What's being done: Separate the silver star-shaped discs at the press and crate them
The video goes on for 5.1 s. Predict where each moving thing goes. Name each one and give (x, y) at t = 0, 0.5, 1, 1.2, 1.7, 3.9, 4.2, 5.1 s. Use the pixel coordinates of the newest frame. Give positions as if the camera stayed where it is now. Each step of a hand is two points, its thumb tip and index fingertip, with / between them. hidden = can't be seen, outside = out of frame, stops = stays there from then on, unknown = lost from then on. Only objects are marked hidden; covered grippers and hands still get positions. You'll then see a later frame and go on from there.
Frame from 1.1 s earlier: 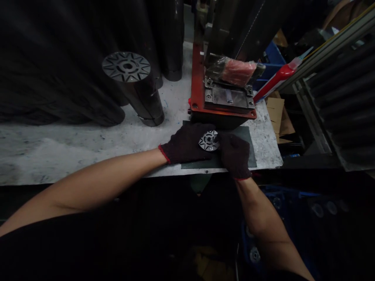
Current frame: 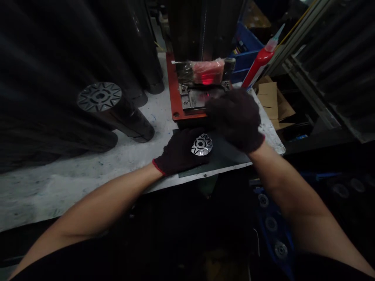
right hand: (205, 112)/(203, 111) (207, 137)/(205, 143) (212, 148)/(206, 142) (207, 146)/(203, 148) (204, 107)/(205, 107) (202, 113)/(198, 96) (233, 134)/(228, 129) (226, 137)/(223, 132)

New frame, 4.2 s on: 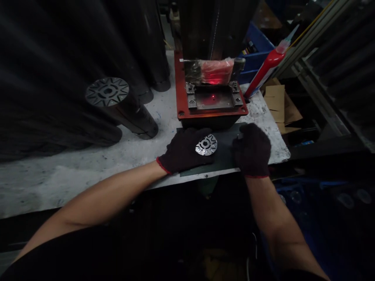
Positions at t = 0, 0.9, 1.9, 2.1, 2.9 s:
right hand: (237, 136)/(232, 130) (229, 138)/(226, 133) (214, 147)/(206, 142) (212, 119)/(208, 99) (214, 128)/(211, 119)

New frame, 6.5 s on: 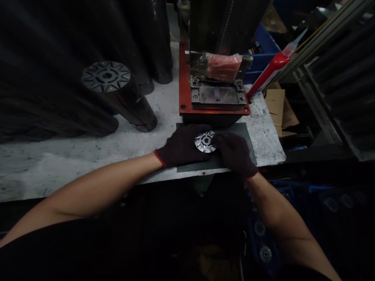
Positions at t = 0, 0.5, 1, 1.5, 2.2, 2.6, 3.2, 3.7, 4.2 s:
left hand: (210, 155)/(210, 128) (211, 156)/(211, 126) (210, 156)/(210, 124) (210, 160)/(208, 121) (211, 156)/(209, 123) (210, 163)/(208, 122) (209, 157)/(208, 123) stops
right hand: (214, 137)/(209, 141) (215, 127)/(207, 112) (220, 128)/(216, 140) (212, 113)/(211, 92) (212, 145)/(208, 144) (209, 110)/(209, 92) (225, 134)/(215, 138) (211, 114)/(211, 94) (229, 143)/(222, 138)

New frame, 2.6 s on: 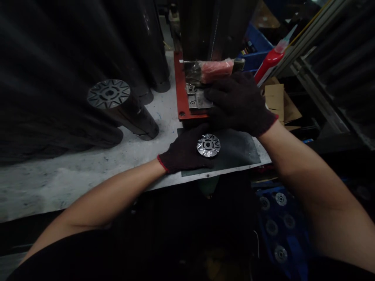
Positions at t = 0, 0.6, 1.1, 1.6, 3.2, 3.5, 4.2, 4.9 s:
left hand: (214, 165)/(208, 124) (211, 159)/(208, 126) (211, 159)/(210, 126) (213, 159)/(209, 125) stops
right hand: (207, 114)/(206, 96) (226, 135)/(216, 140) (210, 117)/(208, 98) (230, 143)/(223, 139) (222, 107)/(218, 113) (218, 140)/(216, 149) (221, 108)/(217, 113) (216, 148)/(209, 140)

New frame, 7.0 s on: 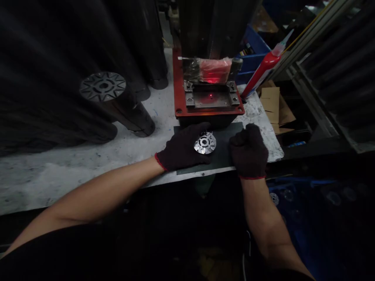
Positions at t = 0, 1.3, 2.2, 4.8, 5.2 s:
silver star-patterned disc: (204, 143) (205, 143) (222, 130) hidden hidden
silver star-patterned disc: (103, 87) (103, 87) (103, 87) (116, 92) (163, 137)
left hand: (209, 161)/(209, 125) (208, 157)/(208, 123) (205, 150)/(208, 122) (139, 100)/(124, 80) (189, 154)/(186, 126)
right hand: (248, 126)/(231, 128) (215, 144)/(209, 145) (227, 118)/(224, 110) unknown

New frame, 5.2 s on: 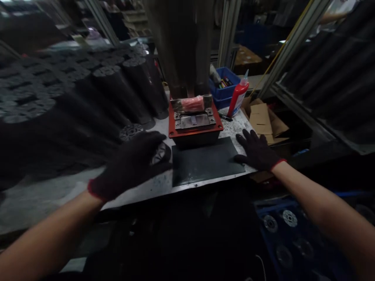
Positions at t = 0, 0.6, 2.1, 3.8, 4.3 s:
silver star-patterned disc: (159, 154) (199, 165) (201, 161) stops
left hand: (178, 165)/(175, 144) (205, 178)/(208, 150) (207, 172)/(203, 154) (204, 170)/(206, 150) (204, 169)/(205, 150)
right hand: (235, 155)/(238, 135) (230, 150)/(228, 136) (193, 133)/(191, 120) (209, 153)/(206, 158) (195, 140)/(193, 127)

